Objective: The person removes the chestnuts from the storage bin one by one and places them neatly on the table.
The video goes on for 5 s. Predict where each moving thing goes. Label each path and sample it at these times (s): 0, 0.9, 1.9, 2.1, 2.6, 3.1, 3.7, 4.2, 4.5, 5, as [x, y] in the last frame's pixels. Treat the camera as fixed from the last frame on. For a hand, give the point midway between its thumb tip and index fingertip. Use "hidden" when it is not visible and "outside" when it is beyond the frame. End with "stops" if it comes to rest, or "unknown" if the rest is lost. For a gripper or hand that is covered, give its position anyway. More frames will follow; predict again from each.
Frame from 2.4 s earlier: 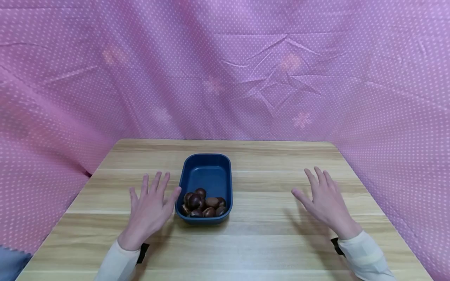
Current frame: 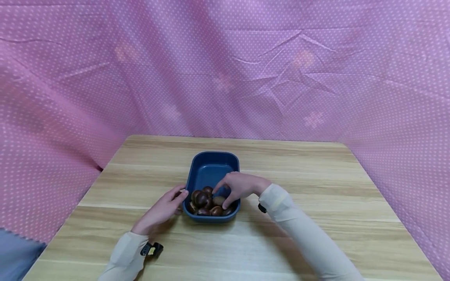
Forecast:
brown chestnut: [219, 201] [219, 199] [245, 162] [248, 162] [254, 166] [254, 170] [254, 171] [260, 175] stops
right hand: [214, 201] [215, 201] [239, 166] [244, 166] [249, 170] [249, 174] [250, 175] [241, 164] [227, 176] [213, 198]

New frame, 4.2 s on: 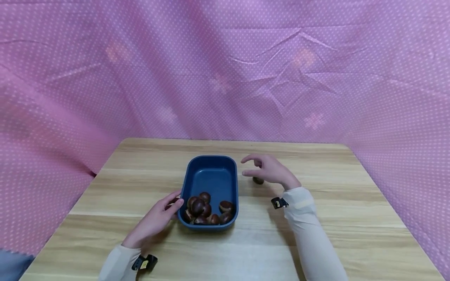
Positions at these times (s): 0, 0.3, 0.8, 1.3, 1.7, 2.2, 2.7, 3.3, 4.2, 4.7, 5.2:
brown chestnut: [200, 221] [200, 221] [200, 221] [200, 221] [200, 221] [200, 221] [199, 223] [200, 219] [251, 169] [270, 170] [270, 177]
right hand: [239, 168] [224, 182] [209, 204] [201, 213] [198, 217] [197, 222] [195, 225] [196, 219] [246, 172] [265, 173] [266, 179]

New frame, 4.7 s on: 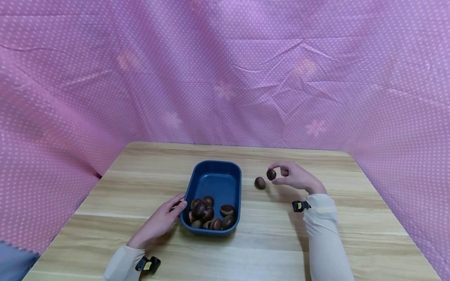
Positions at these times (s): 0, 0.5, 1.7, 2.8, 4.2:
brown chestnut: [271, 174] [271, 181] [270, 182] [274, 184] [274, 185]
right hand: [267, 176] [267, 182] [265, 184] [269, 182] [205, 200]

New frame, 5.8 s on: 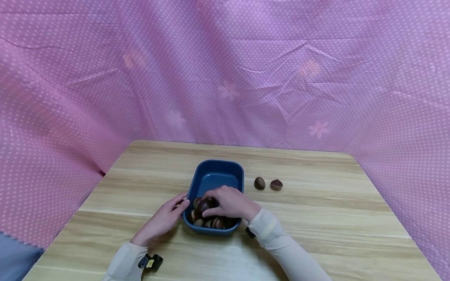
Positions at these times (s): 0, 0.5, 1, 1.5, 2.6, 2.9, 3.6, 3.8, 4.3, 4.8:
dark brown chestnut: [205, 206] [212, 195] [230, 177] [261, 162] [294, 176] [292, 181] [292, 184] stops
right hand: [198, 208] [207, 195] [225, 178] [255, 163] [289, 177] [288, 180] [287, 184] [288, 185] [287, 175] [263, 177]

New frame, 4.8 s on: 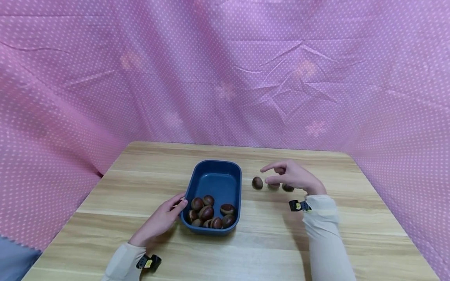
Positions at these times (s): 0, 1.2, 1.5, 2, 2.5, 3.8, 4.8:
brown chestnut: [217, 223] [217, 223] [217, 223] [216, 222] [216, 218] [283, 179] [302, 184]
right hand: [260, 177] [215, 217] [215, 223] [215, 225] [215, 220] [278, 183] [297, 187]

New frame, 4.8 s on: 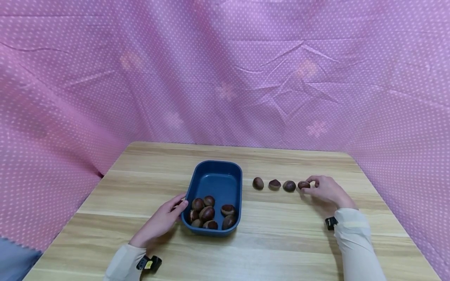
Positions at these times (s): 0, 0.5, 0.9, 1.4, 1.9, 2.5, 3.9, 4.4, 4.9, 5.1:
brown chestnut: [207, 213] [207, 213] [207, 213] [207, 213] [207, 213] [207, 213] [207, 214] [213, 206] [235, 194] [248, 187]
right hand: [298, 187] [299, 188] [299, 184] [279, 178] [244, 185] [213, 201] [205, 213] [210, 206] [233, 195] [245, 190]

